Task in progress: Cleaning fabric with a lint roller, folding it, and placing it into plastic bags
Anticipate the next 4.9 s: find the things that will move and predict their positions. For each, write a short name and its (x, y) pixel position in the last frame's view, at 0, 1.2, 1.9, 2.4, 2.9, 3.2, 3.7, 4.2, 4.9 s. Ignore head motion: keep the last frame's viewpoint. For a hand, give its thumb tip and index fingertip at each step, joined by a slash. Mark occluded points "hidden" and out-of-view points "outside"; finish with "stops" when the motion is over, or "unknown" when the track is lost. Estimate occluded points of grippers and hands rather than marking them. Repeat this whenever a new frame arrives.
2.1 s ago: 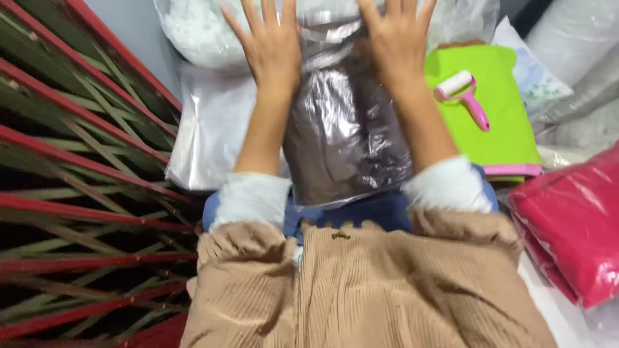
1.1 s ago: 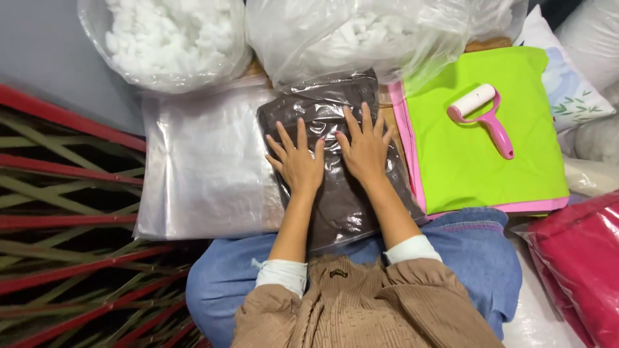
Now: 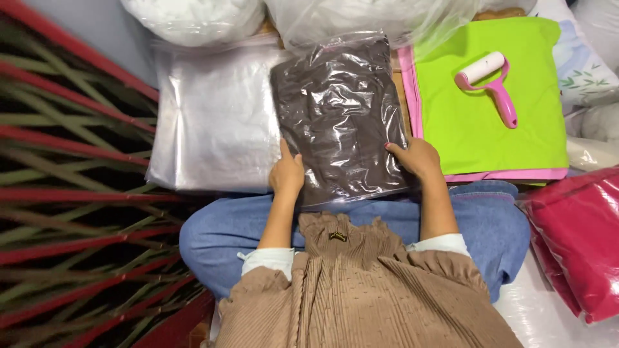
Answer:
brown fabric in clear plastic bag: (340, 124) (345, 97) (335, 115) (329, 108) (332, 109) (331, 110) (363, 104) (387, 132) (363, 67)
left hand: (299, 155)/(282, 141) (298, 160)/(290, 139) (330, 140)/(313, 119) (317, 87)/(295, 64) (327, 121)/(310, 101) (348, 156)/(336, 138) (292, 163)/(290, 143) (236, 112)/(235, 115) (351, 47)/(348, 39)
right hand: (387, 147)/(402, 147) (428, 120)/(433, 92) (342, 134)/(349, 112) (333, 79)/(345, 50) (342, 122)/(346, 95) (379, 142)/(400, 141) (426, 65)/(429, 78) outside/(562, 19) (377, 45)/(382, 38)

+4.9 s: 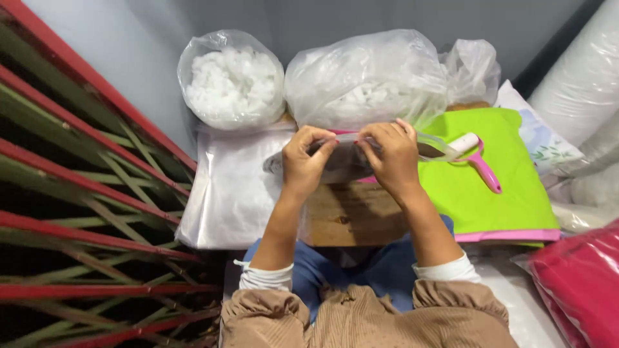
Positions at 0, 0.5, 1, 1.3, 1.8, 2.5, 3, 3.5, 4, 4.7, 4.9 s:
brown fabric in clear plastic bag: (348, 157) (347, 147) (341, 152) (337, 152) (338, 149) (336, 151) (337, 151) (333, 152) (332, 153) stops
left hand: (338, 145)/(335, 140) (328, 149)/(328, 142) (325, 154)/(325, 145) (328, 156)/(325, 146) (334, 161)/(333, 144) (327, 163)/(329, 139) (320, 163)/(331, 143) (306, 161)/(319, 138) (300, 163)/(313, 143) (314, 164)/(322, 140) (308, 161)/(316, 136)
right hand: (357, 142)/(360, 138) (356, 143)/(360, 143) (349, 153)/(353, 153) (340, 161)/(344, 158) (336, 161)/(339, 162) (333, 161)/(335, 163) (334, 163)/(333, 158) (336, 165)/(333, 152) (335, 164)/(335, 151) (334, 165)/(333, 154) (336, 164)/(338, 147)

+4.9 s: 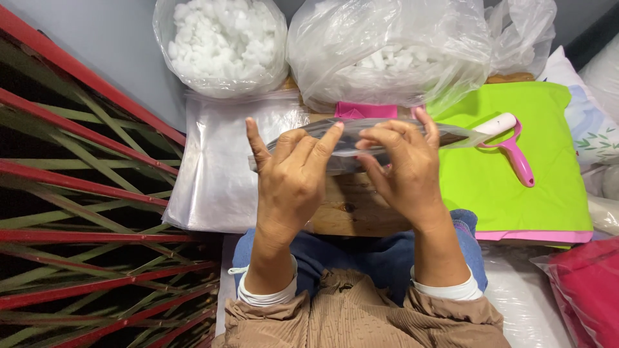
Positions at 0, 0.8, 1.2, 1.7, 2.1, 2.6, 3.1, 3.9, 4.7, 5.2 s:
brown fabric in clear plastic bag: (350, 143) (350, 147) (349, 149) (346, 152) (338, 154) (332, 156) (327, 158) (309, 165) (292, 171) (282, 174)
left hand: (325, 149)/(336, 119) (334, 145)/(344, 115) (341, 149)/(357, 117) (347, 150)/(359, 119) (348, 155)/(358, 119) (352, 148)/(363, 118) (357, 148)/(369, 118) (345, 151)/(355, 114) (361, 157)/(372, 120) (350, 155)/(363, 120)
right hand: (359, 153)/(365, 133) (361, 152)/(370, 132) (363, 151)/(368, 139) (365, 151)/(373, 138) (373, 149)/(382, 134) (368, 152)/(373, 132) (366, 151)/(370, 141) (378, 147)/(389, 130) (374, 153)/(384, 137) (382, 152)/(398, 132)

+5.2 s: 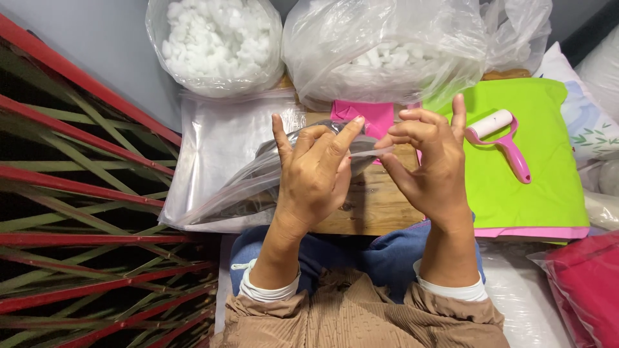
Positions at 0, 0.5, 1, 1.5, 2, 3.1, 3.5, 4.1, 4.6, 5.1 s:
brown fabric in clear plastic bag: (279, 172) (275, 175) (275, 179) (278, 180) (275, 181) (272, 181) (272, 179) (273, 180) (275, 168) (331, 146)
left hand: (346, 152)/(358, 117) (350, 155)/(360, 118) (360, 157)/(371, 126) (358, 160)/(362, 120) (356, 154)/(361, 123) (362, 148)/(352, 151) (355, 152)/(352, 148) (353, 152)/(350, 155) (348, 150)/(344, 149) (283, 183)/(284, 189)
right hand: (378, 150)/(394, 129) (376, 150)/(393, 133) (375, 155)/(397, 138) (361, 163)/(370, 142) (361, 163)/(366, 151) (361, 159)/(361, 156) (360, 157)/(363, 153) (363, 158)/(364, 152) (381, 132)/(381, 135) (441, 105)/(434, 109)

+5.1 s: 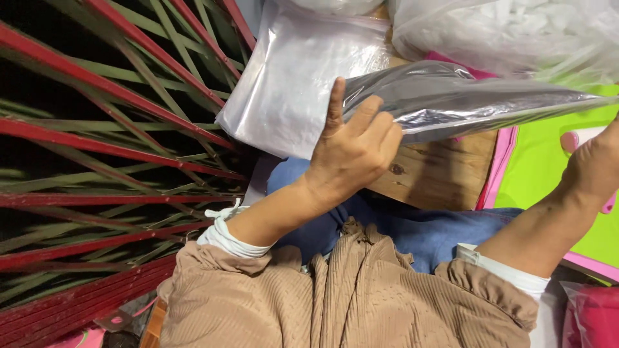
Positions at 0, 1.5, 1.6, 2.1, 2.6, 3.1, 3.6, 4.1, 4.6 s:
brown fabric in clear plastic bag: (455, 102) (543, 165) (541, 169) (475, 134) (441, 132) (444, 119) (441, 121) (440, 125) (420, 128)
left hand: (392, 120)/(388, 127) (386, 173)/(389, 143) (387, 155)/(386, 140) (345, 169)/(368, 157) (397, 157)/(397, 127) (421, 118)/(414, 86) (426, 89)/(416, 65) (411, 90)/(405, 67) (371, 99)/(351, 77)
right hand: (611, 107)/(596, 109) outside outside (595, 240)/(596, 213) (426, 157)/(446, 136) (446, 116)/(468, 96) (466, 94)/(489, 74) (425, 168)/(449, 154) (500, 117)/(536, 129)

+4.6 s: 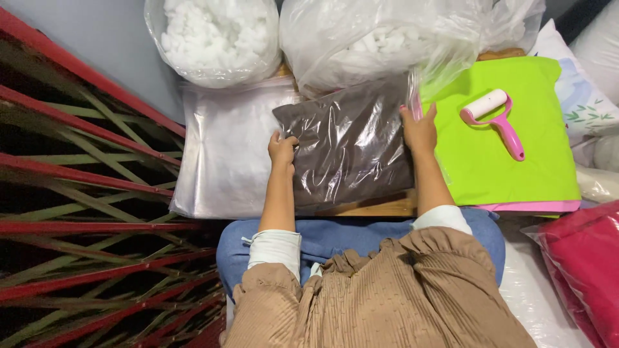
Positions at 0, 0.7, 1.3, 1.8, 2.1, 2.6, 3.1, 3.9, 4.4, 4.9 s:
brown fabric in clear plastic bag: (348, 145) (349, 147) (360, 135) (359, 147) (359, 148) (359, 148) (359, 146) (353, 146) (352, 137) (348, 132)
left hand: (297, 141)/(274, 131) (302, 123)/(304, 118) (268, 197)/(279, 188) (341, 156)/(328, 131) (347, 125)/(331, 101) (349, 111)/(337, 97) (366, 105)/(363, 101) (340, 164)/(325, 141) (346, 132)/(330, 115) (336, 128)/(312, 110)
right hand: (401, 108)/(434, 104) (412, 101)/(399, 74) (426, 190)/(407, 166) (360, 150)/(369, 126) (356, 124)/(366, 100) (361, 108)/(371, 91) (410, 145)/(420, 131) (358, 157)/(368, 133) (353, 130)/(362, 108) (360, 120)/(372, 93)

